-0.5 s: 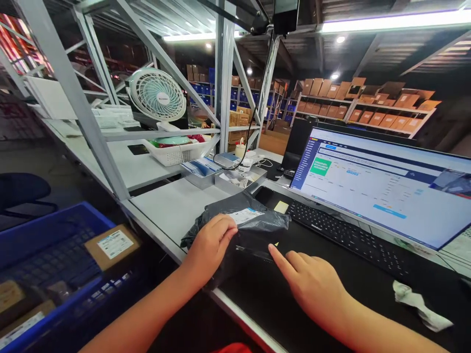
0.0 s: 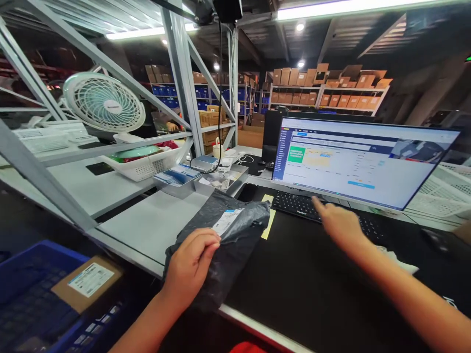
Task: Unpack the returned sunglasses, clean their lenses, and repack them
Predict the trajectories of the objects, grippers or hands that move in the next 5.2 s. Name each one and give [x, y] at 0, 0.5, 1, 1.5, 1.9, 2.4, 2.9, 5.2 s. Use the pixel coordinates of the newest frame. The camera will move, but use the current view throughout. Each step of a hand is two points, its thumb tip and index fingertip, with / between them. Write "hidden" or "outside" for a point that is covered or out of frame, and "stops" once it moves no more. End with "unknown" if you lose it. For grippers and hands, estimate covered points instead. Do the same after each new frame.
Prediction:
black plastic mailer bag: [219, 240] [224, 246] [220, 246] [216, 257] [220, 267] [226, 266] [238, 261] [141, 214]
black utility knife: [316, 198] [400, 244] [393, 250] [393, 250] [393, 250] hidden hidden hidden
blue cardboard box: hidden hidden hidden [221, 250] [221, 250] [228, 256] [343, 216] hidden
left hand: [214, 244]/[219, 248] [238, 248]/[225, 243] [230, 238]/[226, 247] [169, 217]/[163, 226] [187, 215]/[181, 228] [172, 258]/[190, 244] [205, 258]/[199, 241] [131, 229]/[143, 217]
right hand: [331, 217]/[315, 202] [408, 244]/[405, 255] [237, 273]/[235, 251] [269, 279]/[261, 274] [267, 300]/[259, 282] [236, 287]/[192, 247] [332, 217]/[334, 178] unknown

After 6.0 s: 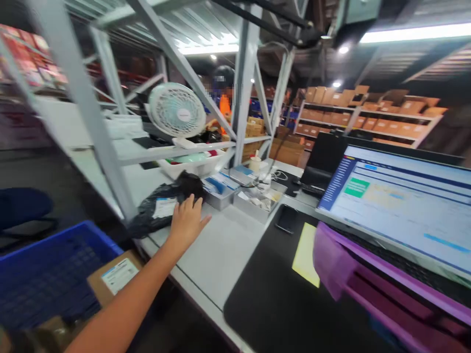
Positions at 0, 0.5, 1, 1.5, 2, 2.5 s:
blue cardboard box: hidden outside outside outside outside [448, 338]
purple plastic packet: hidden [325, 334] [337, 337] [336, 338] [306, 305] [263, 257]
left hand: [210, 216]/[202, 203] [323, 336]/[304, 282] [341, 352]/[315, 283] [298, 271]/[297, 265] [297, 262]/[282, 242] [275, 231]/[266, 213]

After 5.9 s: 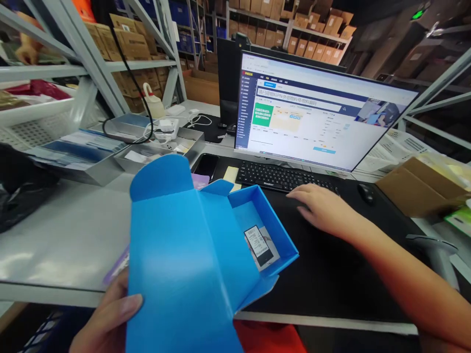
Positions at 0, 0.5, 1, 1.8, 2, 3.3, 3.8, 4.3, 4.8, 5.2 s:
blue cardboard box: hidden hidden [253, 224] [242, 214] [239, 210] [230, 214] [233, 210] [226, 211] [198, 210] [198, 210]
small product tag card: [258, 244] [256, 249] [332, 261] hidden hidden [273, 240] [269, 242] [254, 242] [261, 218] [247, 207]
right hand: [300, 210]/[285, 202] [257, 239]/[255, 237] [331, 245]/[318, 246] [263, 288]/[255, 289] [247, 302]/[247, 295] [274, 253]/[272, 238] [265, 257]/[266, 240] [248, 257]/[246, 242] [255, 226]/[261, 214] [256, 229]/[258, 212]

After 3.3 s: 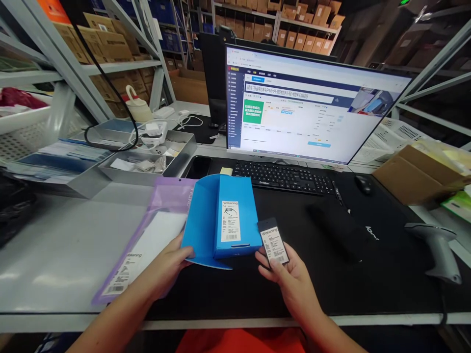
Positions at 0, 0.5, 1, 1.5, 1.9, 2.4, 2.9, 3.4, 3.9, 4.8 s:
blue cardboard box: [227, 218] [229, 213] [221, 215] [192, 213] stops
small product tag card: [273, 242] [269, 244] [252, 247] [259, 220] [244, 208] stops
black glasses case: [335, 227] [335, 227] [335, 227] [335, 227] [335, 227] [337, 224] [304, 219] [301, 224] [303, 210] [282, 213]
left hand: [197, 252]/[204, 222] [220, 238]/[210, 220] [200, 236]/[195, 219] unknown
right hand: [273, 256]/[272, 240] [264, 262]/[265, 243] [246, 265]/[245, 247] [253, 229]/[259, 216] [254, 232]/[256, 213] [340, 241]/[350, 219] [307, 258]/[300, 236] [306, 251]/[309, 254] [340, 246]/[337, 262] [306, 221]/[301, 199]

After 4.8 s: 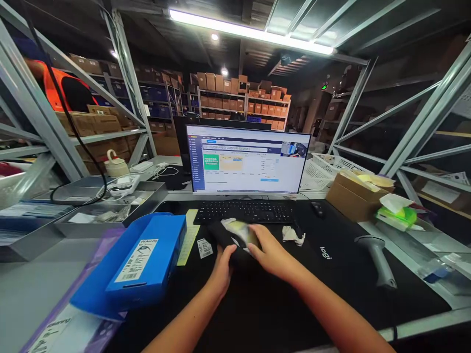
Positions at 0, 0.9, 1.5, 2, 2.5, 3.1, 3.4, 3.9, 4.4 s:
black glasses case: [230, 245] [229, 246] [240, 239] [233, 240] [234, 240] [229, 240] [222, 237] [220, 235] [215, 238]
grey drawstring pouch: [239, 231] [255, 218] hidden hidden hidden [269, 240] [269, 240] [272, 232] [249, 243]
translucent white plastic sleeve: hidden hidden [239, 250] [233, 246] [238, 242] [278, 214] [279, 210] [278, 217] [278, 217]
pale yellow cleaning cloth: [238, 226] [263, 209] [266, 216] [268, 221] stops
left hand: [236, 245]/[236, 239] [241, 247]/[238, 244] [251, 261]/[244, 256] [242, 260]/[234, 260] [236, 265]/[235, 255] [230, 255]/[229, 240] [222, 250]/[221, 237] [219, 245]/[219, 238] [247, 268]/[243, 254]
right hand: [248, 248]/[246, 229] [261, 226]/[264, 215] [275, 243]/[272, 229] [252, 256]/[249, 250] [254, 254]/[256, 246] [294, 225]/[290, 225] [280, 230]/[277, 228] [279, 231]/[275, 227] [262, 244]/[256, 234]

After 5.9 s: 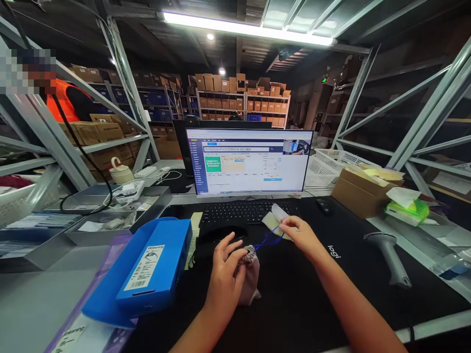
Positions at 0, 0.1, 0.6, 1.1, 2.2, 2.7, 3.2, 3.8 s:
grey drawstring pouch: [249, 275] [249, 276] [249, 285] [241, 284] [269, 302] [261, 258] [237, 262] [240, 274]
black sunglasses: hidden hidden hidden hidden hidden hidden [292, 211] [262, 235]
left hand: [242, 263]/[250, 254] [244, 265]/[251, 257] [244, 278]/[250, 279] [222, 276]/[221, 280] [263, 309]/[254, 282] [229, 265]/[235, 261] [214, 272]/[213, 255] [252, 234]/[246, 229]
right hand: [283, 227]/[283, 226] [280, 233]/[279, 220] [255, 284]/[251, 277] [264, 270]/[264, 271] unknown

